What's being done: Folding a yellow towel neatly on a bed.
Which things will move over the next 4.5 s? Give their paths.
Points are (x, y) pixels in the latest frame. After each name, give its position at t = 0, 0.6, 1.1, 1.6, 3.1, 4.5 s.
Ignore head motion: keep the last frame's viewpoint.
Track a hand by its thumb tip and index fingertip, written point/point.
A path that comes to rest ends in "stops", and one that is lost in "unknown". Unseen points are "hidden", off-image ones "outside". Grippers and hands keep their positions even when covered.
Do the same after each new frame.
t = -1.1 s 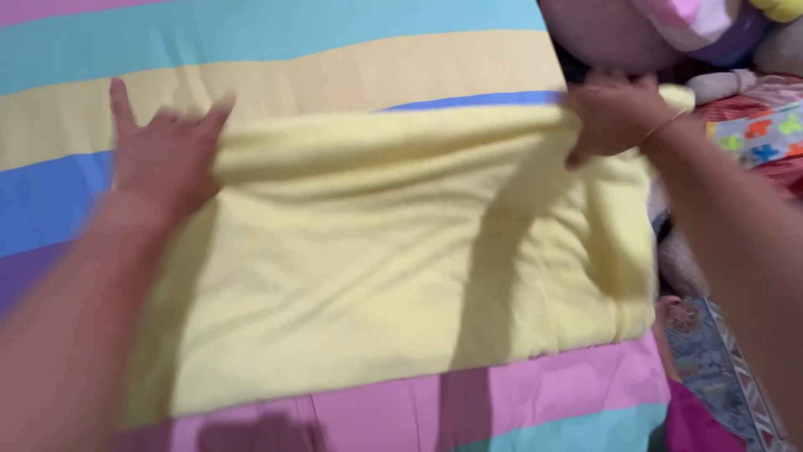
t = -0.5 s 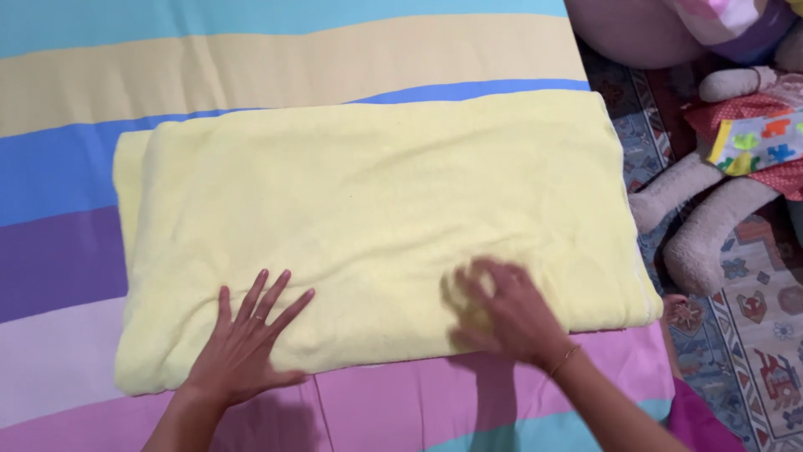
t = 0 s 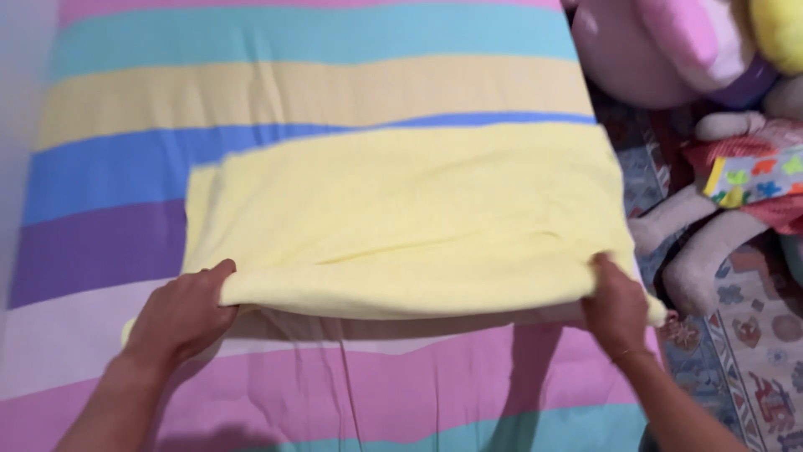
yellow towel: (408, 226) (389, 277) (405, 90) (391, 189) (391, 189) (381, 191)
left hand: (233, 296)/(228, 283) (86, 257)/(82, 180) (52, 192)/(71, 151) (228, 323)/(235, 257) (364, 277)/(352, 259) (372, 250)/(325, 298)
right hand: (596, 290)/(596, 261) (634, 225)/(627, 138) (675, 134)/(669, 121) (577, 295)/(586, 278) (536, 235)/(569, 238) (377, 130)/(377, 94)

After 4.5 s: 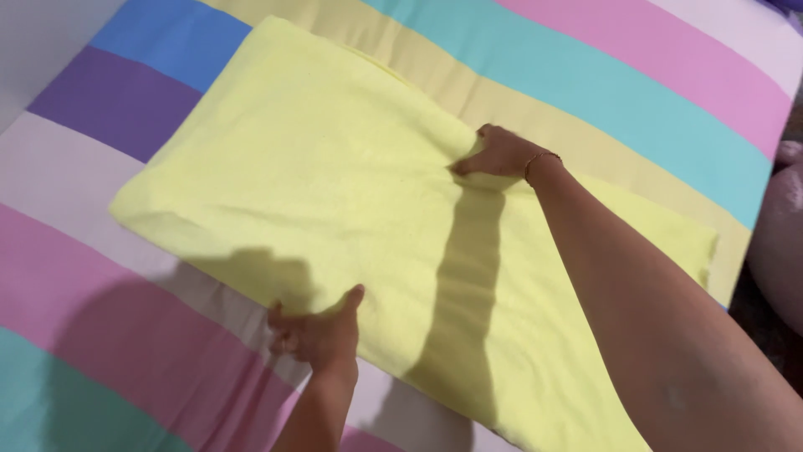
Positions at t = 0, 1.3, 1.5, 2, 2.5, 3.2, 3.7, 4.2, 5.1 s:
yellow towel: (408, 239) hidden hidden hidden hidden hidden hidden hidden outside

